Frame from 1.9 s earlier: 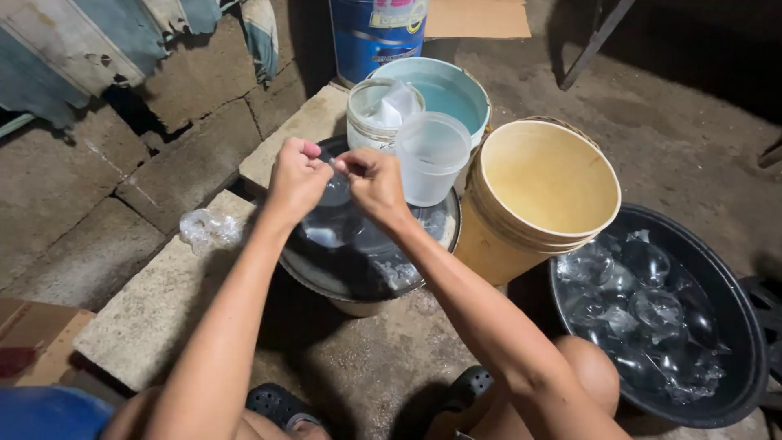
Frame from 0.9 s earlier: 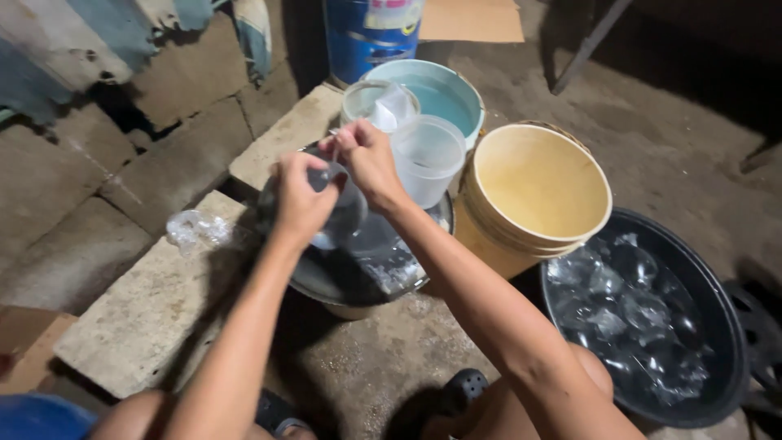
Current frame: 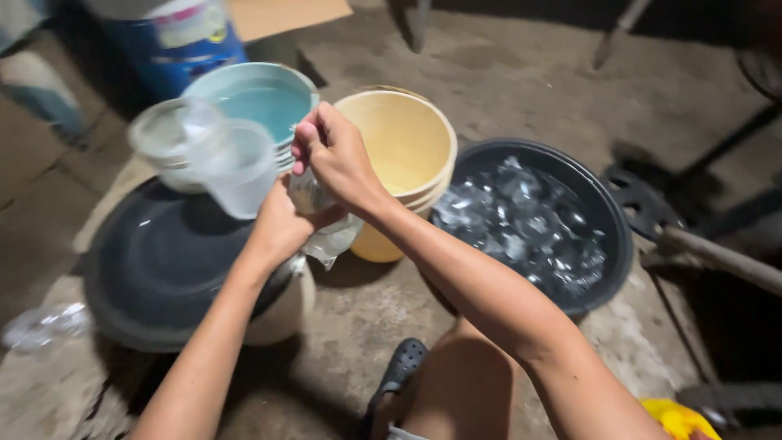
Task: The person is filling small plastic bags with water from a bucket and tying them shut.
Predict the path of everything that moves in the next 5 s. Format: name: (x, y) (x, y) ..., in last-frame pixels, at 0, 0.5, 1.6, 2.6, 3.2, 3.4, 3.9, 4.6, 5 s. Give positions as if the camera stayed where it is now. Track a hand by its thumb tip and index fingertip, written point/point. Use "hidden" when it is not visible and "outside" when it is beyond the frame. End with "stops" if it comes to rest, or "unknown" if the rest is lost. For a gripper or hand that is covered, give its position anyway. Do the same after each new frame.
clear water-filled plastic bag: (312, 193) (458, 195) (500, 182) (520, 187) stops
translucent plastic pitcher: (237, 167) (237, 167) hidden (233, 178) (324, 138) (384, 138) (409, 197) (409, 212) (402, 203)
yellow plastic bucket stack: (393, 159) (393, 159) (393, 159) (393, 159) (393, 159) (394, 161) (403, 176) (414, 191) (411, 192)
left hand: (345, 211)/(316, 171) (498, 204)/(471, 168) (493, 204)/(490, 182) (316, 135)/(306, 130) (293, 126)/(280, 112) (347, 148)/(331, 133) (359, 157)/(342, 121) (376, 171)/(358, 131) (366, 170)/(354, 130)
right hand: (301, 122)/(301, 135) (487, 124)/(483, 135) (522, 175)/(519, 178) (308, 146)/(318, 138) (356, 123)/(351, 124) (410, 136)/(408, 131) (430, 196)/(437, 186) (427, 213)/(434, 209) (414, 185)/(420, 181)

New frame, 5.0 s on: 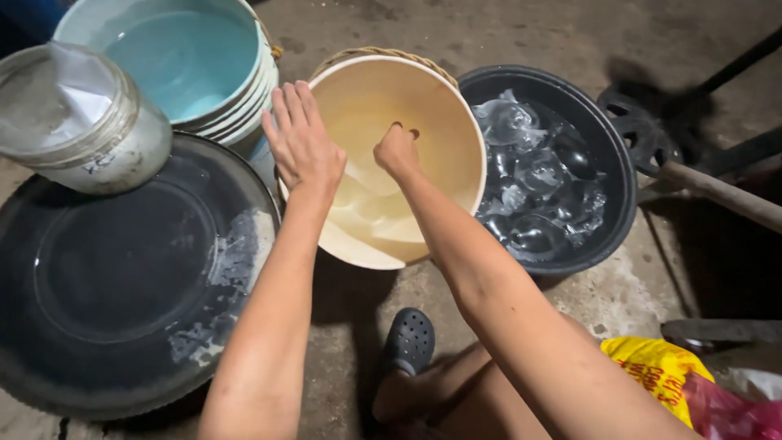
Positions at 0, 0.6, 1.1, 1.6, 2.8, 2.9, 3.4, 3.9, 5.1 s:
translucent plastic pitcher: (374, 167) (368, 174) (366, 167) (374, 165) (337, 137) (334, 131) (209, 158) (101, 284) (122, 259)
yellow plastic bucket stack: (385, 161) (389, 159) (388, 158) (385, 162) (355, 150) (351, 159) (365, 200) stops
left hand: (323, 137)/(298, 81) (324, 135)/(296, 77) (328, 131)/(301, 81) (331, 134)/(304, 80) (302, 157)/(272, 115) (301, 139)/(276, 117) (166, 106)/(144, 103) (95, 233)/(82, 244) (149, 129)/(128, 134)
right hand: (387, 143)/(393, 136) (358, 178)/(354, 160) (316, 167)/(315, 142) (338, 166)/(341, 152) (367, 131)/(364, 123) (365, 120)/(362, 113) (283, 95)/(287, 98) (188, 191)/(183, 169) (132, 115)/(165, 122)

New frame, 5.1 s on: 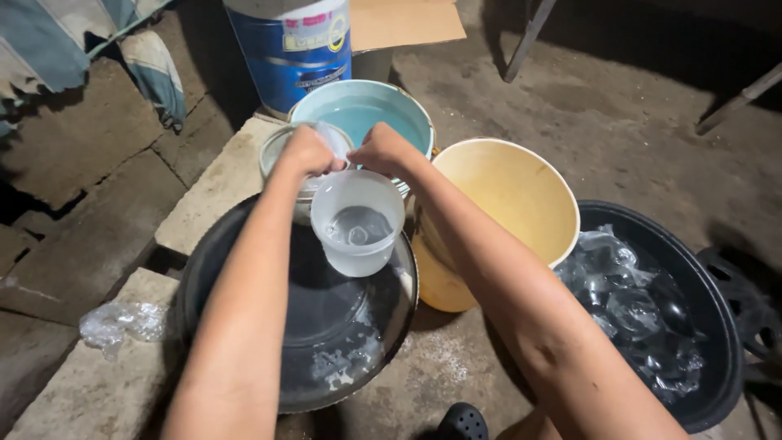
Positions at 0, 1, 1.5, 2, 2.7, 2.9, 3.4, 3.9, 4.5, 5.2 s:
translucent plastic pitcher: (358, 222) (358, 222) (358, 222) (358, 222) (368, 234) (369, 244) (360, 258) (367, 263) (380, 259) (388, 258)
clear water-filled plastic bag: (335, 147) (145, 181) (203, 243) (246, 247) (196, 294) (206, 289) (204, 288) (207, 287) stops
left hand: (343, 167)/(328, 166) (79, 162)/(92, 145) (191, 199)/(202, 196) (267, 210)/(269, 206) (273, 240)/(279, 231) (279, 242)/(283, 234) (292, 245)/(297, 230) (298, 249)/(303, 234) (304, 242)/(312, 232) (310, 234)/(320, 216)
right hand: (350, 155)/(364, 164) (151, 139)/(168, 150) (253, 195)/(270, 192) (308, 214)/(303, 201) (408, 210)/(402, 203) (409, 211)/(403, 197) (399, 208)/(387, 189) (394, 207)/(386, 190) (400, 199)/(391, 183) (403, 190)/(393, 177)

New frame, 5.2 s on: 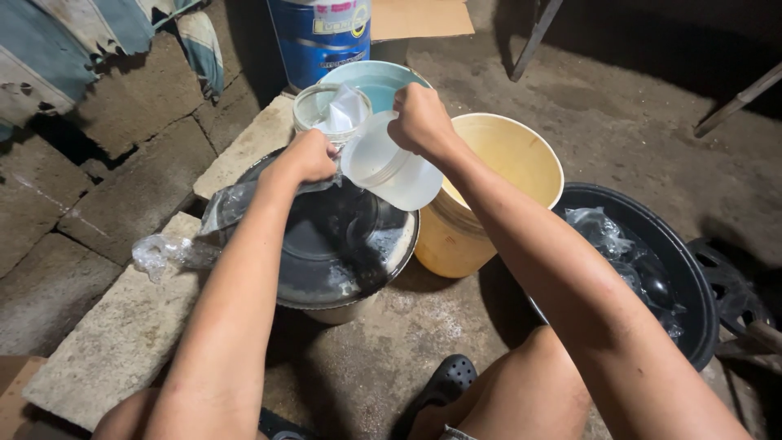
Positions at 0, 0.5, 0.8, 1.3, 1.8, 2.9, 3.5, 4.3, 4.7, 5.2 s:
right hand: (405, 121)/(398, 113) (397, 114)/(394, 104) (392, 114)/(390, 100) (391, 112)/(392, 101) (390, 111)/(392, 101) (385, 101)/(386, 88) (385, 99)/(383, 87) (379, 93)/(378, 85) (376, 91)/(375, 85) (372, 86)/(370, 83)

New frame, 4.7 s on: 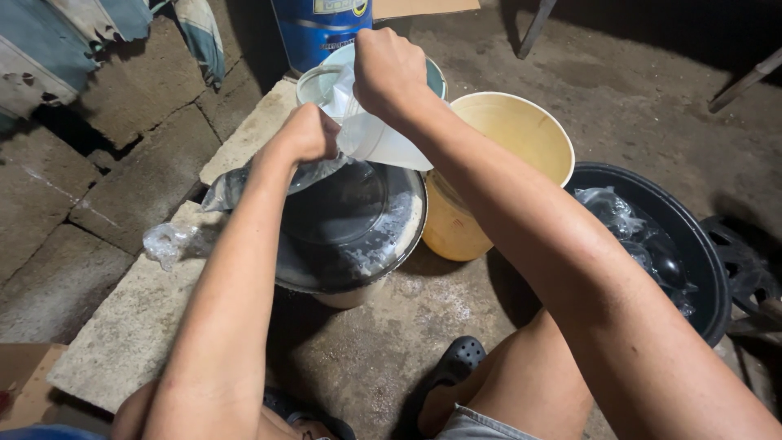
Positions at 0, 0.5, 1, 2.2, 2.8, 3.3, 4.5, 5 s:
translucent plastic pitcher: (386, 133) (389, 132) (384, 128) (371, 151) stops
clear water-filled plastic bag: (244, 183) (245, 183) (242, 182) (293, 146) (283, 143) (275, 142) (272, 149) (283, 152)
left hand: (332, 154)/(334, 136) (332, 152)/(333, 134) (330, 144)/(328, 128) (277, 70)/(282, 63) (255, 69)/(249, 63) (266, 62)/(264, 58) (271, 138)/(292, 113) (295, 132)/(282, 106)
right hand: (371, 68)/(370, 62) (366, 63)/(364, 61) (365, 50)/(364, 51) (300, 68)/(312, 62) (285, 52)/(290, 51) (254, 85)/(233, 45) (240, 42)/(253, 54) (242, 25)/(245, 39)

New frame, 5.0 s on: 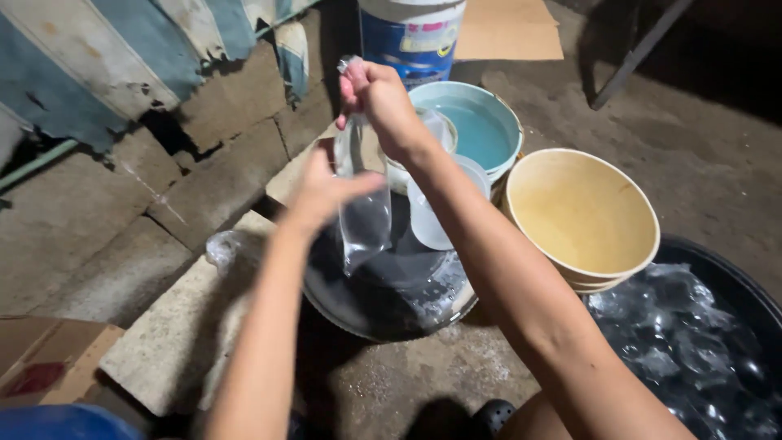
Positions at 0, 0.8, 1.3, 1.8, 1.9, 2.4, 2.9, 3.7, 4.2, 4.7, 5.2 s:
clear water-filled plastic bag: (363, 196) (358, 210) (346, 233) (338, 249) (343, 250) (347, 250) (345, 247) (349, 255) (350, 254) stops
left hand: (381, 181)/(370, 151) (358, 204)/(354, 163) (341, 221)/(345, 199) (338, 231)/(338, 212) (342, 230)/(343, 215) (340, 224)/(335, 214) (322, 207)/(328, 202) (332, 221)/(343, 216) (334, 213)/(338, 219) (318, 184)/(330, 178) (325, 146)/(344, 132)
right hand: (351, 75)/(351, 88) (326, 108)/(329, 134) (306, 160)/(313, 182) (309, 192)/(315, 211) (313, 192)/(317, 212) (320, 198)/(326, 212) (320, 182)/(326, 203) (321, 213)/(327, 227) (324, 210)/(328, 223) (326, 176)/(325, 202) (331, 145)/(322, 174)

